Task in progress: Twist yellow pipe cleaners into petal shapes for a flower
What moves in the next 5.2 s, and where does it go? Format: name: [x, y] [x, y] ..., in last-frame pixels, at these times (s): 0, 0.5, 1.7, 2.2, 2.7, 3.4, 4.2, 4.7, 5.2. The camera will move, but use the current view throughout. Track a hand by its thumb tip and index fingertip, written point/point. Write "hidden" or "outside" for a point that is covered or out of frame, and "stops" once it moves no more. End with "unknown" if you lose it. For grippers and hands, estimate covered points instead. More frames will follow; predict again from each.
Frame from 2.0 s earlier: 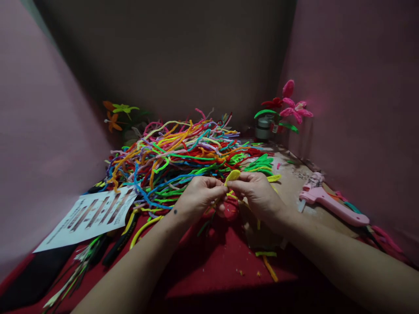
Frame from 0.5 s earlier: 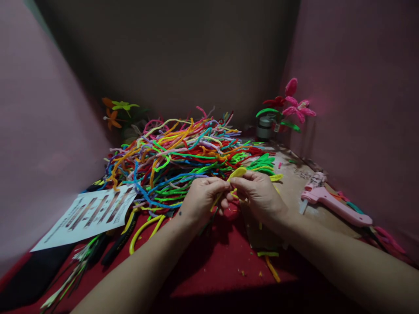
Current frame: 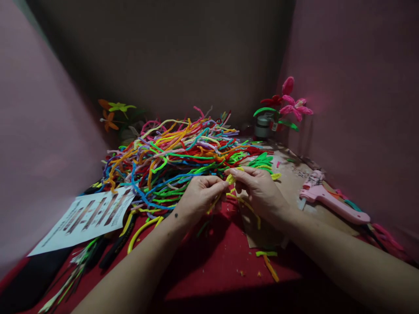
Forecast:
yellow pipe cleaner petal: [232, 178] [229, 181] [265, 173] [280, 179] stops
long yellow pipe cleaner: [233, 197] [233, 197] [233, 197] [233, 197] [223, 191] [226, 194] [224, 165] [206, 185] [200, 179]
left hand: [230, 183]/[227, 198] [233, 186]/[228, 195] [249, 165]/[244, 170] [208, 186]/[208, 188] [207, 190]/[207, 193] [228, 201]/[218, 211] [190, 165]/[185, 174] [158, 156]/[163, 155] [151, 153]/[154, 155]
right hand: [232, 173]/[232, 180] [230, 174]/[229, 184] [211, 236]/[218, 238] [213, 260]/[226, 257] [211, 244]/[221, 247] [244, 159]/[243, 161] [266, 142]/[256, 137] [251, 152]/[233, 150] [249, 153]/[251, 163]

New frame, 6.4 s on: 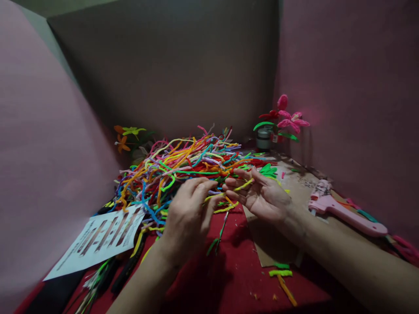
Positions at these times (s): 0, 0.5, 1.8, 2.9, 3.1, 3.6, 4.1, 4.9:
long yellow pipe cleaner: [221, 194] [225, 205] [222, 209] [249, 250] [246, 249] [246, 242] [246, 243] [250, 241]
red-handled scissors: [177, 252] [177, 252] [177, 252] [143, 276] [172, 241] [211, 215] [214, 204] [206, 207]
left hand: [214, 199]/[217, 187] [225, 207]/[223, 218] [223, 215]/[220, 229] [157, 275]/[164, 251] [178, 243]/[184, 227] [199, 216]/[208, 203] [200, 212]/[207, 200] [200, 209]/[210, 195]
right hand: [250, 170]/[237, 171] [246, 170]/[234, 182] [243, 180]/[243, 180] [236, 193]/[232, 192] [235, 196]/[231, 198] [233, 193]/[234, 199] [233, 196]/[234, 202] [235, 190]/[232, 190]

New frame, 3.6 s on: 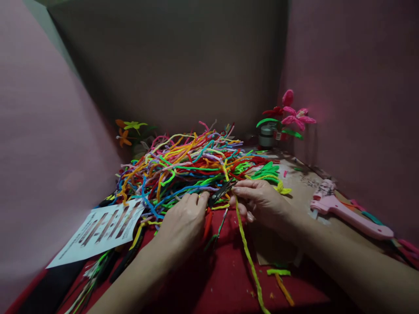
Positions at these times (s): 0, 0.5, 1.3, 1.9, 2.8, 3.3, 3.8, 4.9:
long yellow pipe cleaner: [244, 240] [244, 241] [248, 240] [242, 243] [243, 244] [245, 244] [236, 243] [244, 244]
red-handled scissors: [209, 212] [213, 201] [205, 203] [212, 207] [206, 209] [206, 208] [208, 209] [212, 211]
right hand: [233, 190]/[233, 196] [232, 194]/[233, 199] [235, 187]/[231, 187] [233, 193]/[233, 198] [234, 191]/[231, 193] [233, 194]/[231, 197] [231, 197]/[229, 197] [232, 199]/[231, 194]

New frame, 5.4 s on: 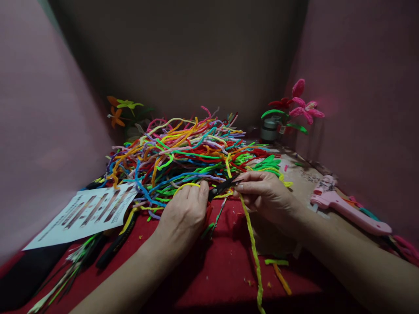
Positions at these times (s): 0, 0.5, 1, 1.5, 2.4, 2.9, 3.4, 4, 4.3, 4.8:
long yellow pipe cleaner: [251, 235] [250, 234] [245, 240] [255, 237] [264, 233] [271, 234] [272, 231] [274, 236] stops
red-handled scissors: [212, 194] [200, 191] [183, 187] [192, 187] [209, 198] [210, 198] [201, 196] [210, 198] stops
left hand: [200, 201]/[208, 185] [201, 198]/[206, 184] [209, 189]/[207, 177] [211, 192]/[209, 179] [196, 203]/[205, 184] [195, 206]/[205, 186] [195, 200]/[203, 179] [197, 206]/[205, 185] [194, 206]/[204, 186] [197, 203]/[206, 183]
right hand: [236, 188]/[237, 186] [237, 187]/[234, 181] [227, 216]/[221, 212] [226, 203]/[225, 200] [235, 189]/[231, 182] [236, 190]/[236, 186] stops

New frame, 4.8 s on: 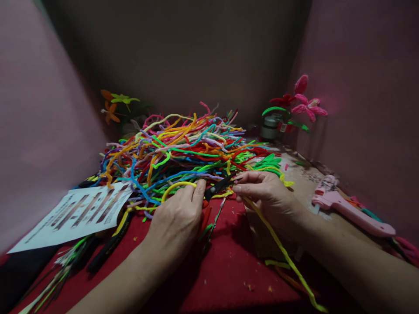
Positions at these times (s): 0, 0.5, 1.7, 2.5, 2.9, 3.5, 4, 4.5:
long yellow pipe cleaner: [277, 239] [283, 237] [227, 215] [228, 186] [228, 185] [250, 212] [255, 231] [208, 215]
red-handled scissors: [208, 198] [209, 199] [210, 203] [196, 196] [196, 194] [167, 208] [182, 219] [186, 219]
left hand: [195, 204]/[204, 183] [193, 204]/[204, 185] [235, 217]/[232, 205] [210, 214]/[207, 197] [198, 204]/[201, 189] [177, 213]/[181, 198] [182, 219]/[191, 213] [210, 221]/[215, 186]
right hand: [234, 189]/[235, 184] [232, 190]/[237, 187] [251, 164]/[251, 165] [264, 151]/[262, 146] [264, 151]/[263, 146] [273, 146]/[279, 144] [261, 156]/[263, 152] [259, 155]/[260, 153]

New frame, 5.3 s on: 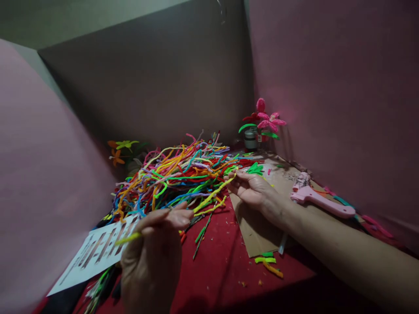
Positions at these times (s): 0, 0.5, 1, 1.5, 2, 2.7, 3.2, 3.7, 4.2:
long yellow pipe cleaner: [200, 208] [201, 211] [209, 215] [220, 224] [215, 197] [205, 199] [216, 192] [223, 178] [218, 179]
left hand: [159, 221]/[173, 210] [142, 211]/[150, 202] [172, 187]/[181, 183] [223, 177]/[232, 180] [202, 166]/[204, 174] [187, 167]/[198, 170] [190, 172]/[197, 171] [213, 180]/[219, 179] [216, 182]/[222, 187]
right hand: [236, 174]/[240, 170] [232, 171]/[239, 173] [232, 171]/[237, 172] [224, 187]/[218, 178] [211, 197]/[212, 208] [212, 197]/[218, 210] [227, 173]/[223, 176] [222, 180]/[222, 193] [219, 186]/[217, 202]

